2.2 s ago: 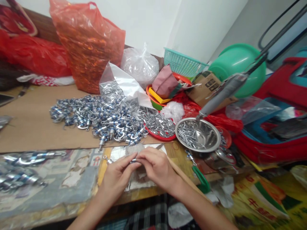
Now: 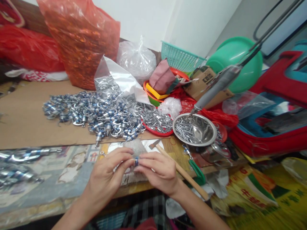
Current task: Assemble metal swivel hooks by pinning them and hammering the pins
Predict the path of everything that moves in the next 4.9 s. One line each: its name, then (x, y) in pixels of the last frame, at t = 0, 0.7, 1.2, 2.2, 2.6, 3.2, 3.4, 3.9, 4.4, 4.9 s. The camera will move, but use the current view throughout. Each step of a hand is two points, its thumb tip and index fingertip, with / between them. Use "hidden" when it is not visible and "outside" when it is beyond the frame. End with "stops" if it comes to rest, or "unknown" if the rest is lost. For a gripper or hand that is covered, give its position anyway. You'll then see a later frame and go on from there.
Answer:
wooden-handled hammer: (179, 169) (179, 169) (179, 169) (179, 169) (179, 169) (164, 154) (159, 169) (161, 148) (169, 156) (169, 156)
silver and blue swivel hook: (136, 162) (131, 165) (130, 164) (129, 162) (129, 162) (131, 165) (131, 166) (130, 166) (135, 162) (132, 159)
left hand: (131, 161)/(135, 161) (129, 161)/(122, 145) (130, 160)/(123, 139) (129, 160)/(119, 139) (129, 159)/(119, 139) (130, 160)/(119, 138) (130, 160)/(118, 139) (128, 161)/(129, 160) (131, 162)/(133, 161) (131, 163)/(134, 151)
right hand: (138, 170)/(135, 166) (152, 135)/(150, 136) (160, 126)/(157, 125) (133, 169)/(130, 170) (138, 173)/(130, 169) (171, 165)/(165, 151) (165, 176)/(151, 161) (162, 154)/(160, 145) (161, 128)/(159, 127) (142, 159)/(137, 162)

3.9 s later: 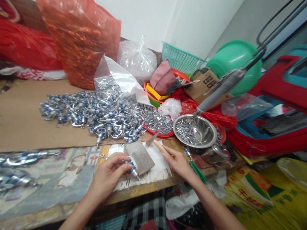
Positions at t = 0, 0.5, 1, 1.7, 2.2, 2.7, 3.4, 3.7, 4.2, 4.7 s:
wooden-handled hammer: (164, 151) (174, 160) (174, 160) (174, 160) (174, 160) (174, 160) (174, 160) (174, 160) (174, 160) (166, 153)
silver and blue swivel hook: (132, 169) (137, 165) (134, 162) (138, 166) (138, 172) (134, 168) (133, 168) (132, 168) (131, 168) (133, 170)
left hand: (130, 164)/(131, 163) (133, 166)/(135, 164) (133, 166)/(137, 154) (134, 167)/(137, 168) (135, 171)/(138, 169) (136, 165)/(134, 156) (134, 166)/(130, 146) stops
right hand: (164, 156)/(161, 146) (161, 129)/(160, 129) (144, 162)/(139, 165) (148, 172)/(141, 170) (142, 175)/(137, 171) (160, 127)/(157, 126) (140, 160)/(136, 163) (138, 166)/(131, 167) (132, 180)/(129, 180) (167, 158)/(165, 152)

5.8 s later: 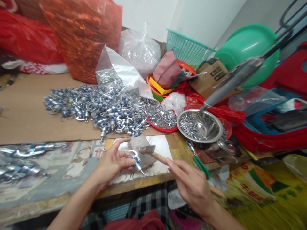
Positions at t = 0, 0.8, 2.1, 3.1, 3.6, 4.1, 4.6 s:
wooden-handled hammer: (170, 164) (176, 155) stops
silver and blue swivel hook: (136, 163) (142, 158) (140, 159) (141, 163) (137, 165) (137, 163) (137, 162)
left hand: (137, 160)/(130, 140) (139, 158)/(141, 156) (140, 160)/(143, 155) (141, 163)/(139, 156) (142, 161)/(135, 141) (136, 162)/(132, 137) (136, 162)/(134, 140)
right hand: (177, 175)/(163, 162) (161, 125)/(160, 123) (146, 157)/(145, 159) (146, 172)/(141, 169) (163, 124)/(161, 121) (148, 149)/(145, 151) (142, 163)/(136, 159)

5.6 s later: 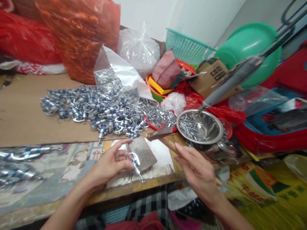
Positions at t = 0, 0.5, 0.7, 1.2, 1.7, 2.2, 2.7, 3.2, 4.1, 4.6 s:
wooden-handled hammer: (177, 149) (170, 164) (165, 148) (172, 157) stops
silver and blue swivel hook: (103, 151) (103, 151) (103, 151) (116, 159) (126, 155) (140, 162) (137, 162) (139, 162) (139, 166) (142, 165)
right hand: (179, 161)/(173, 146) (168, 163)/(159, 151) (166, 151)/(163, 144) (159, 123)/(158, 121) (158, 126)/(154, 123) (146, 152)/(142, 144) (144, 158)/(140, 154) (148, 159)/(148, 156) (149, 179)/(137, 178) (154, 172)/(144, 168)

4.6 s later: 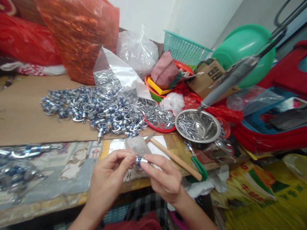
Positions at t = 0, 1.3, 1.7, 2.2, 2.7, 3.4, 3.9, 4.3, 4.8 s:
wooden-handled hammer: (173, 157) (173, 157) (173, 157) (173, 157) (173, 157) (166, 148) (164, 166) (162, 165) (167, 148)
silver and blue swivel hook: (139, 162) (132, 163) (132, 163) (133, 163) (133, 164) (134, 163) (134, 164) (133, 163) (136, 160)
left hand: (135, 157)/(136, 161) (135, 158)/(133, 141) (132, 160)/(130, 140) (132, 160)/(130, 140) (132, 160)/(130, 140) (133, 160)/(131, 140) (133, 160)/(130, 139) (133, 159)/(130, 139) (134, 158)/(134, 159)
right hand: (151, 169)/(140, 165) (156, 117)/(155, 115) (160, 118)/(158, 120) (138, 156)/(136, 160) (134, 156)/(131, 156) (166, 153)/(164, 146) (167, 171)/(155, 155) (162, 165)/(154, 151) (162, 123)/(160, 119)

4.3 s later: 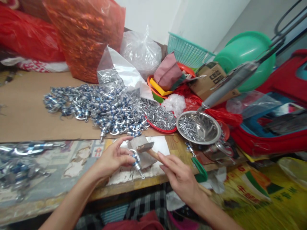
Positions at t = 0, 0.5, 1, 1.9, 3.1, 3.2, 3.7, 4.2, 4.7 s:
wooden-handled hammer: (167, 165) (171, 148) stops
silver and blue swivel hook: (136, 163) (140, 159) (140, 160) (142, 164) (135, 161) stops
left hand: (137, 159)/(134, 138) (138, 158)/(138, 159) (138, 161)/(140, 151) (141, 164)/(142, 166) (136, 159)/(133, 137) (135, 159)/(133, 137) (135, 159)/(133, 138) (137, 158)/(139, 145) (136, 159)/(136, 140)
right hand: (165, 165)/(158, 151) (164, 123)/(162, 120) (152, 145)/(149, 146) (153, 173)/(144, 171) (165, 120)/(161, 118) (160, 124)/(157, 123) (141, 157)/(132, 157) (144, 164)/(134, 159) (161, 147)/(158, 137)

